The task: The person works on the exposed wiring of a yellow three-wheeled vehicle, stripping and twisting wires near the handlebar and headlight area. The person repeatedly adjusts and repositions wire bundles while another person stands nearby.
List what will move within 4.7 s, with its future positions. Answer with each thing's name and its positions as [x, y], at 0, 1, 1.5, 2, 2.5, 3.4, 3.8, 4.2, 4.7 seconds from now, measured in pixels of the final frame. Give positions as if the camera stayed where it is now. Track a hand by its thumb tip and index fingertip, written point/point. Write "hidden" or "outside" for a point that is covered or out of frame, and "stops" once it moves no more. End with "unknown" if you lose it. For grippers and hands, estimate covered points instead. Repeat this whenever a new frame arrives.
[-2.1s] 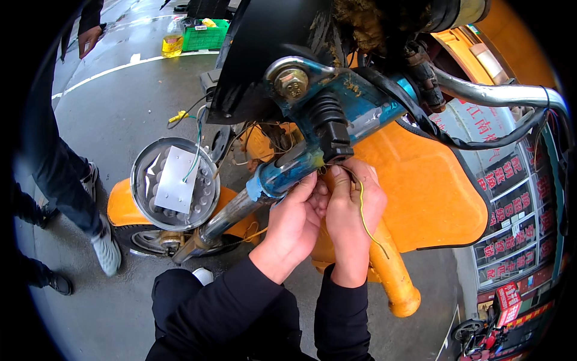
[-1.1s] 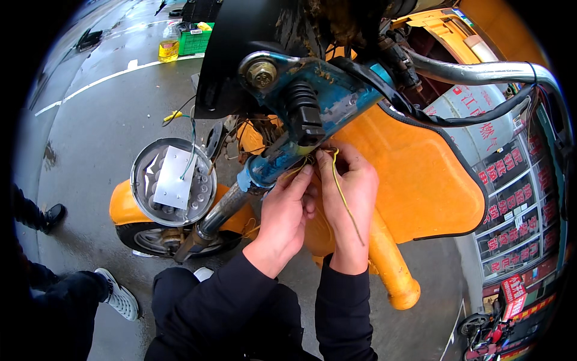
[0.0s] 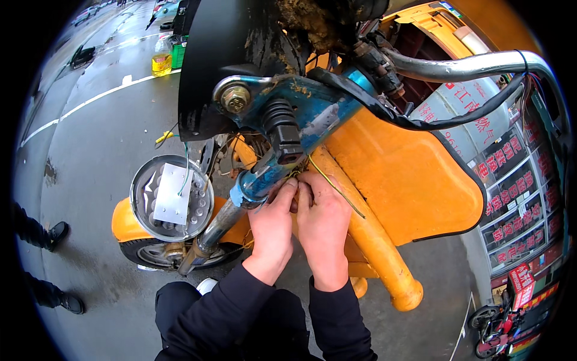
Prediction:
thin yellow wire: [323, 175] [290, 179] [274, 187] [275, 190] [288, 174] [292, 178] [292, 181] [293, 179] [285, 181]
left hand: [290, 184]/[292, 182] [271, 194]/[284, 195] [260, 218]/[259, 211] [272, 227]/[258, 196] [269, 183]/[279, 180] [266, 189]/[269, 185] [280, 187]/[282, 181] [284, 192]/[287, 189] [279, 200]/[275, 180]
right hand: [304, 185]/[305, 174] [304, 190]/[311, 175] [287, 181]/[303, 161] [289, 179]/[298, 160] [294, 184]/[300, 162] [295, 182]/[301, 168] [295, 186]/[299, 163] [302, 190]/[314, 167] [299, 191]/[302, 178]

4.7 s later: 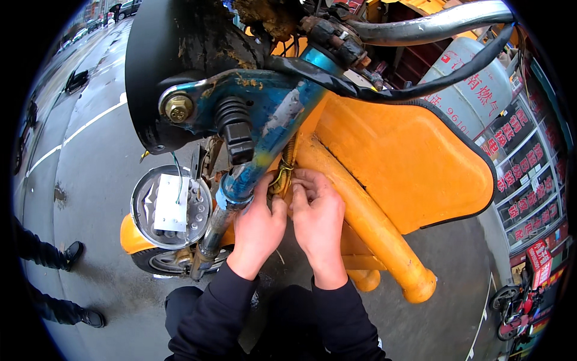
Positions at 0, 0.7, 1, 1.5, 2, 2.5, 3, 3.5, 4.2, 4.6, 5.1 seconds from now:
thin yellow wire: [280, 177] [280, 190] [287, 193] [264, 194] [254, 202] [242, 181] [261, 187] [273, 192] [278, 179] [269, 183] [328, 209]
corrugated wire sleeve: [288, 153] [288, 153] [288, 153] [288, 153] [288, 153] [288, 153] [288, 153] [300, 153] [289, 157] [295, 152] [302, 153]
left hand: [277, 197]/[271, 176] [278, 196]/[270, 183] [276, 221]/[270, 187] [265, 259]/[250, 225] [282, 281]/[297, 255] [257, 223]/[237, 194] [266, 201]/[255, 185] [279, 202]/[284, 199] [292, 195]/[292, 188] [294, 195]/[286, 172] [279, 190]/[276, 176]
right hand: [296, 186]/[298, 172] [287, 197]/[289, 191] [281, 220]/[279, 202] [262, 236]/[279, 223] [252, 251]/[256, 232] [298, 232]/[297, 224] [274, 194]/[281, 176] [290, 190]/[288, 183] [281, 188]/[287, 170] [287, 190]/[286, 173] [338, 174]/[322, 185]

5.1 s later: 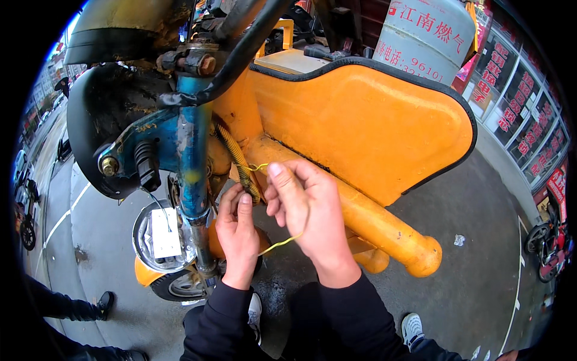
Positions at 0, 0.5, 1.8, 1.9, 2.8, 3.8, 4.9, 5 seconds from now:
thin yellow wire: [279, 203] [256, 199] [265, 204] [266, 204] [271, 197] [269, 202] [280, 186] [273, 187]
corrugated wire sleeve: [237, 158] [231, 157] [240, 165] [241, 161] [244, 168] [245, 152] [245, 140] [244, 142]
multicolored wire bundle: hidden hidden hidden hidden [260, 183] [255, 181] [254, 173] [252, 173]
left hand: [246, 196]/[242, 184] [252, 199]/[244, 181] [256, 194]/[249, 192] [256, 193]/[251, 192] [264, 197]/[258, 190] [256, 189]/[258, 179] [260, 179]/[251, 156] [258, 179]/[252, 159]
right hand: [275, 166]/[270, 181] [265, 203]/[266, 191] [273, 183]/[271, 175] [274, 181]/[271, 174] [273, 179]/[272, 173] [275, 162]/[274, 159] [267, 168]/[267, 147] [273, 161]/[271, 149]

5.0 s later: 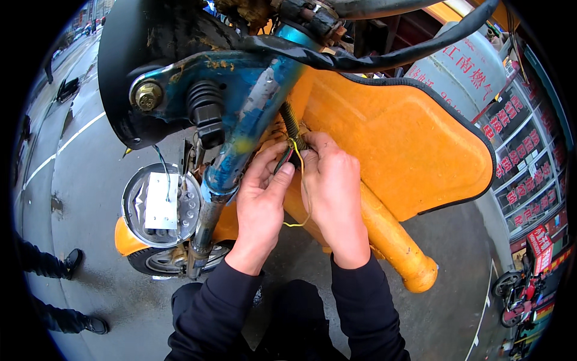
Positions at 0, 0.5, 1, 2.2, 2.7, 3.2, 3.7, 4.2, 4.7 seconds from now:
thin yellow wire: [303, 179] [284, 184] [258, 183] [280, 166] [243, 190] [254, 181] [258, 184] stops
corrugated wire sleeve: [290, 125] [289, 126] [286, 129] [287, 115] [298, 114] [319, 154] stops
multicolored wire bundle: [284, 159] [283, 157] [271, 161] [272, 148] [259, 166] [276, 159] [276, 163] stops
left hand: [290, 167]/[286, 144] [275, 167]/[278, 147] [261, 175]/[267, 158] [271, 164]/[277, 162] [263, 192]/[262, 177] [274, 192]/[272, 178] [273, 193]/[269, 176] [277, 192]/[271, 175] [273, 189]/[270, 177]
right hand: [311, 153]/[310, 140] [300, 152]/[304, 137] [308, 128]/[304, 120] [295, 120]/[295, 114] [298, 111]/[297, 117] [286, 183]/[294, 177] [288, 179]/[286, 177] [289, 186]/[292, 183] [286, 189]/[285, 185]

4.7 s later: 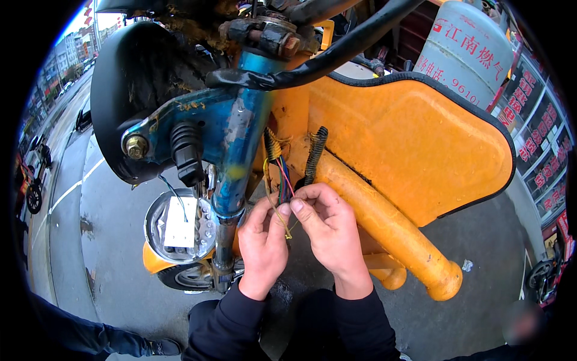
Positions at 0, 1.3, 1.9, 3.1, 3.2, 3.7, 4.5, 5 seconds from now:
thin yellow wire: [270, 199] [266, 206] [250, 212] [254, 218] [262, 208] [245, 215] [249, 200] [251, 191]
multicolored wire bundle: [284, 180] [277, 189] [270, 192] [272, 188] [277, 187] [258, 189] [268, 188] [274, 188]
left hand: [283, 205]/[281, 193] [272, 213]/[272, 202] [266, 218]/[266, 206] [274, 215]/[270, 204] [280, 217]/[272, 201] [262, 203]/[273, 201] [265, 194]/[275, 192] [285, 210]/[292, 200]
right hand: [293, 205]/[293, 200] [309, 213]/[304, 201] [295, 214]/[294, 205] [311, 203]/[311, 197] [310, 204]/[310, 198] [307, 209]/[307, 203] [297, 226]/[308, 206] [293, 254]/[309, 207]

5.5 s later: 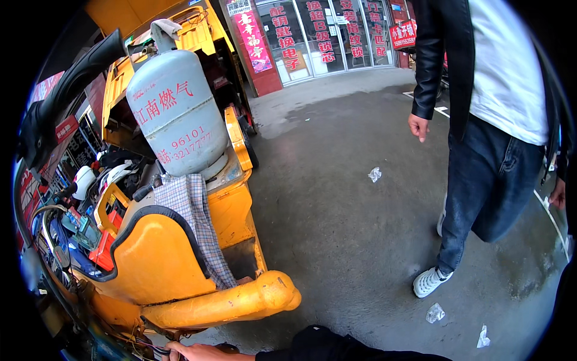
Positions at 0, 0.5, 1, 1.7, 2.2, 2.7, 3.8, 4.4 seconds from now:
left hand: [171, 351]/[166, 344] [175, 345]/[171, 340] [186, 342]/[182, 340] [172, 348]/[172, 349] [163, 347]/[165, 347] unknown
right hand: outside/[165, 351] [183, 355]/[170, 343] [195, 351]/[179, 340] [188, 360]/[172, 341] [256, 310]/[253, 285] [228, 296]/[233, 268] [239, 300]/[239, 271] [242, 307]/[248, 277]

